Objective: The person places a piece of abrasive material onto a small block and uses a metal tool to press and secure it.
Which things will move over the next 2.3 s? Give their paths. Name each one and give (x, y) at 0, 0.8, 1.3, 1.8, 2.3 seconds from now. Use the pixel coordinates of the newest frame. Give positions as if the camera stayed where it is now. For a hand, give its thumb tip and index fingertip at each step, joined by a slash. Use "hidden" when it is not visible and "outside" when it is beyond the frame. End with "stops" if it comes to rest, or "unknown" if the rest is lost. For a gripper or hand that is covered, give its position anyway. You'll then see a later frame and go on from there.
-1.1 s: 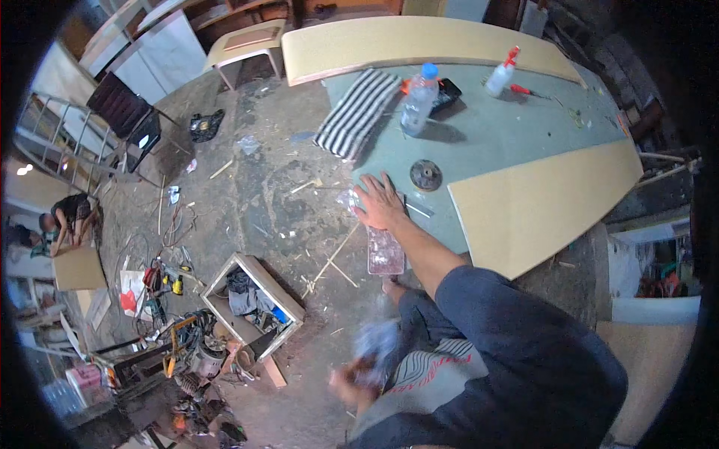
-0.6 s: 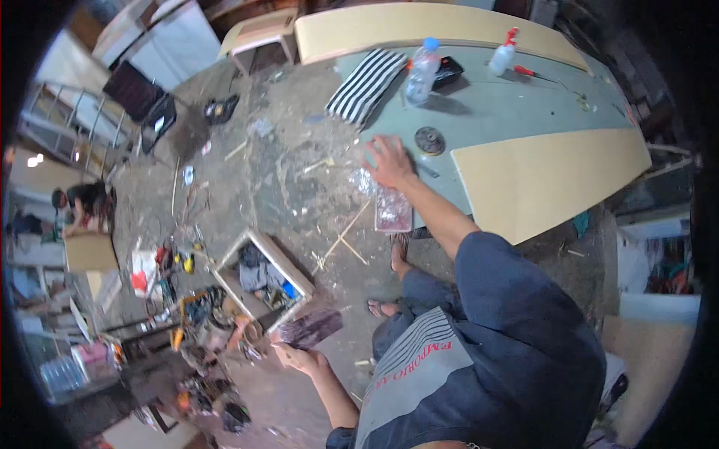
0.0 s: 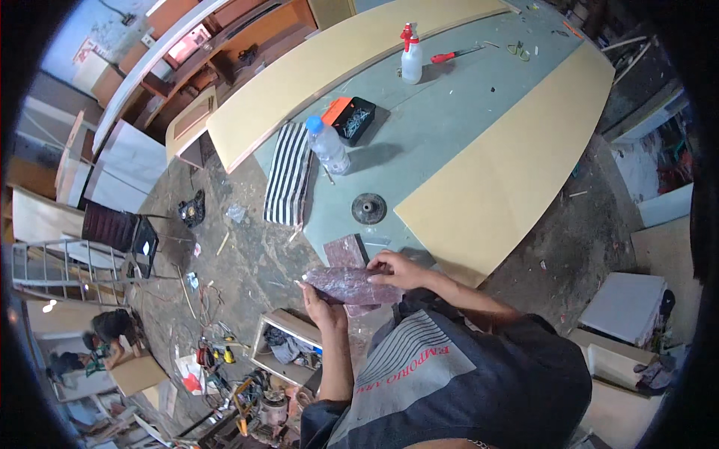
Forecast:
reddish sandpaper piece: (351, 285) (389, 188) stops
reddish rectangular sanding block: (348, 258) (362, 278) (358, 274) (360, 264) (360, 260)
thin metal blade: (376, 241) (376, 241) (373, 245) (423, 260) (471, 292)
left hand: (303, 284)/(312, 273) (364, 279)/(334, 239) (354, 277)/(325, 236) (371, 281)/(341, 242) (359, 241)/(330, 220)
right hand: (370, 282)/(369, 267) (382, 254)/(392, 239) (381, 252)/(391, 248) (420, 273)/(422, 272) (469, 302)/(469, 301)

